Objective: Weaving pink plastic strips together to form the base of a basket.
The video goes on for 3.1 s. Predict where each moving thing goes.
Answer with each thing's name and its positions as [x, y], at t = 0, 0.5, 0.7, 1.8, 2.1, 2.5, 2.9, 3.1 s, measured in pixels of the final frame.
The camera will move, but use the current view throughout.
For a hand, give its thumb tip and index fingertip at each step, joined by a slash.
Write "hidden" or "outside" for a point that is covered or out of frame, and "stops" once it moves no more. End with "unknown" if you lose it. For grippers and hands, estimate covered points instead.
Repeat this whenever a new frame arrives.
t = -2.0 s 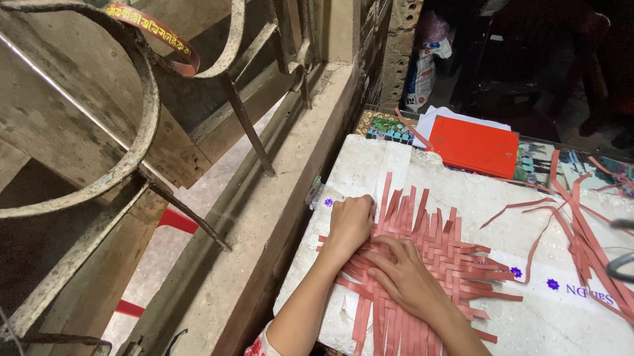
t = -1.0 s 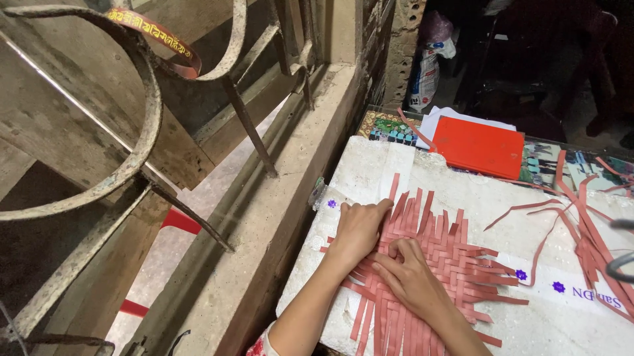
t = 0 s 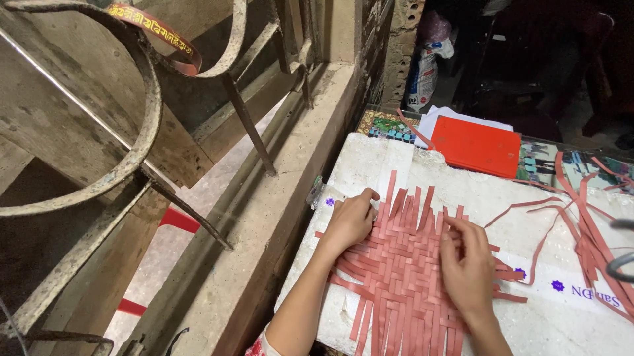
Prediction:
left hand: [366, 210]/[376, 201] [370, 211]/[379, 201] [376, 209]/[380, 202] [381, 217]/[383, 212] [378, 200]/[383, 184] [381, 229]/[400, 228] [376, 234]/[396, 229] [400, 261]/[399, 231]
right hand: [448, 236]/[445, 219] [440, 247]/[433, 234] [441, 247]/[433, 235] [430, 249]/[432, 241] [423, 255]/[432, 238] [423, 259]/[444, 239] [424, 261]/[439, 240] [422, 260]/[437, 242]

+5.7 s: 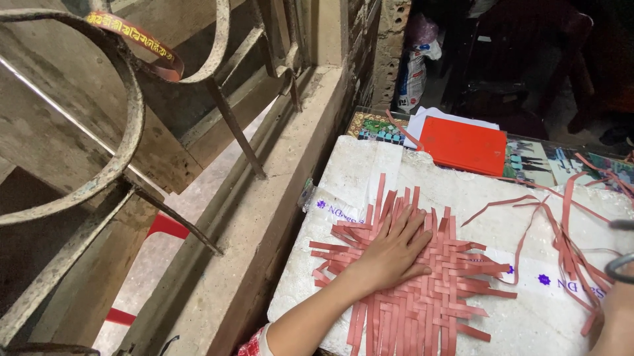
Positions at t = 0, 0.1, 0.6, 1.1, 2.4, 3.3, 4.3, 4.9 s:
single pink plastic strip: hidden hidden hidden hidden [409, 223] [421, 235] [413, 235] [406, 240]
bunch of loose pink plastic strips: [575, 255] [576, 256] [578, 250] [590, 251] [595, 260] stops
left hand: [431, 272]/[431, 234] [431, 272]/[431, 234] [430, 269]/[428, 234] [438, 265]/[440, 235] [385, 193]/[387, 173] [406, 219]/[413, 206] [396, 205]/[404, 187] [401, 248]/[395, 237]
right hand: [624, 247]/[633, 241] [621, 266]/[631, 256] [558, 264]/[569, 266] [618, 253]/[612, 264] [449, 264]/[464, 254] [447, 271]/[432, 255] [434, 267]/[422, 262] [428, 265]/[425, 278]

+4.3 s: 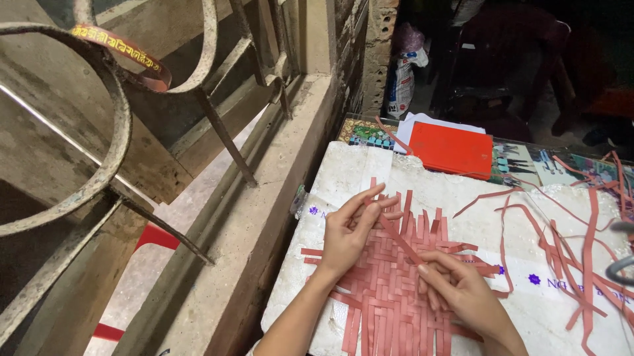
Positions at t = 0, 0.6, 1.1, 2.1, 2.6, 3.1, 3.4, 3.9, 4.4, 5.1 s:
pink woven basket base: [398, 278] [395, 279] [399, 289] [400, 296] stops
single pink plastic strip: [398, 238] [394, 243] [403, 227] [415, 223] [428, 213] [428, 213] [431, 213] [432, 214] [435, 215] [456, 212]
left hand: [380, 209]/[388, 191] [388, 251]/[383, 241] [382, 263]/[381, 251] [367, 221]/[370, 224] [386, 229]/[385, 218] [407, 227]/[374, 193] [403, 223]/[388, 217] [406, 222]/[399, 216] [420, 249]/[415, 244] [411, 238]/[417, 235]
right hand: [421, 269]/[409, 265] [416, 268]/[413, 281] [426, 263]/[415, 268] [433, 254]/[429, 270] [437, 252]/[437, 268] [438, 251]/[435, 262] [439, 251]/[436, 263] [440, 251]/[437, 263] [442, 250]/[437, 261] [455, 240]/[449, 250]

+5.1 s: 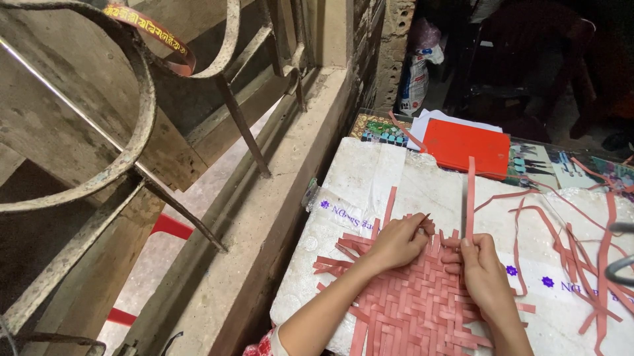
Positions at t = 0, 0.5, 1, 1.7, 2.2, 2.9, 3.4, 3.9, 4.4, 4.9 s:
single pink plastic strip: [470, 210] [467, 212] [467, 214] [472, 219] [477, 218] [490, 202] [467, 205] [446, 212] [430, 238] [428, 238]
left hand: [421, 235]/[427, 232] [421, 233]/[435, 223] [423, 241]/[449, 230] [418, 239]/[439, 209] [415, 248]/[460, 242] [413, 258]/[462, 256] [412, 261]/[460, 255] [413, 261]/[460, 257] [418, 263]/[459, 261] [440, 272]/[462, 267]
right hand: [467, 238]/[460, 248] [466, 237]/[455, 246] [465, 237]/[456, 246] [467, 237]/[462, 246] [471, 234]/[464, 244] [482, 236]/[481, 243] [479, 236]/[464, 237] [469, 243]/[460, 240] [462, 252]/[455, 247] [463, 251]/[454, 245]

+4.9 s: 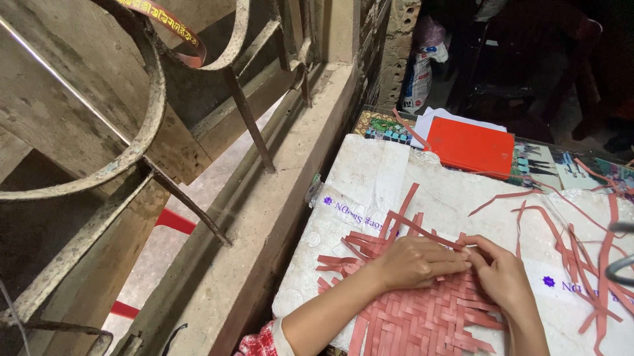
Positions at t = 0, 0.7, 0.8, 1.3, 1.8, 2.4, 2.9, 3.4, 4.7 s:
left hand: [443, 271]/[466, 267] [433, 239]/[452, 207] [430, 231]/[435, 191] [406, 224]/[413, 216] [440, 319]/[420, 238] [443, 319]/[421, 232] [444, 318]/[421, 234] [404, 300]/[404, 235] [399, 295]/[407, 241]
right hand: [467, 251]/[458, 245] [473, 256]/[457, 247] [477, 256]/[454, 246] [495, 256]/[487, 245] [485, 253]/[482, 241] [483, 257]/[481, 245] [482, 253]/[483, 246] [444, 266]/[453, 248] [444, 271]/[461, 262]

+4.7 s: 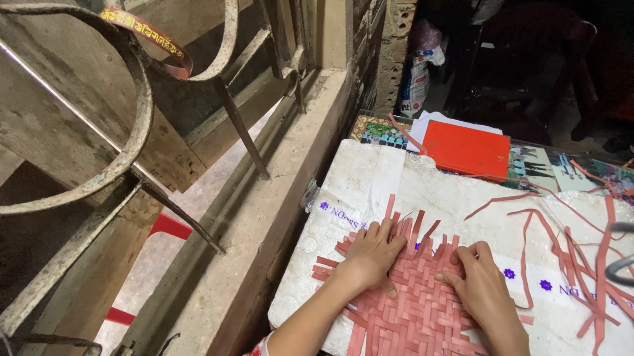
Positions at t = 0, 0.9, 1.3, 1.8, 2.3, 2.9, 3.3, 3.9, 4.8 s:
left hand: [393, 299]/[400, 244] [393, 297]/[398, 246] [389, 292]/[398, 250] [387, 285]/[398, 250] [392, 294]/[398, 252] [402, 327]/[402, 251] [406, 288]/[406, 246] [371, 249]/[387, 241] [359, 319]/[334, 332]
right hand: [438, 274]/[455, 265] [439, 273]/[453, 264] [434, 275]/[428, 253] [426, 279]/[429, 255] [427, 279]/[429, 255] [409, 289]/[434, 250] [411, 288]/[432, 254] [419, 281]/[431, 254] [438, 258]/[441, 255]

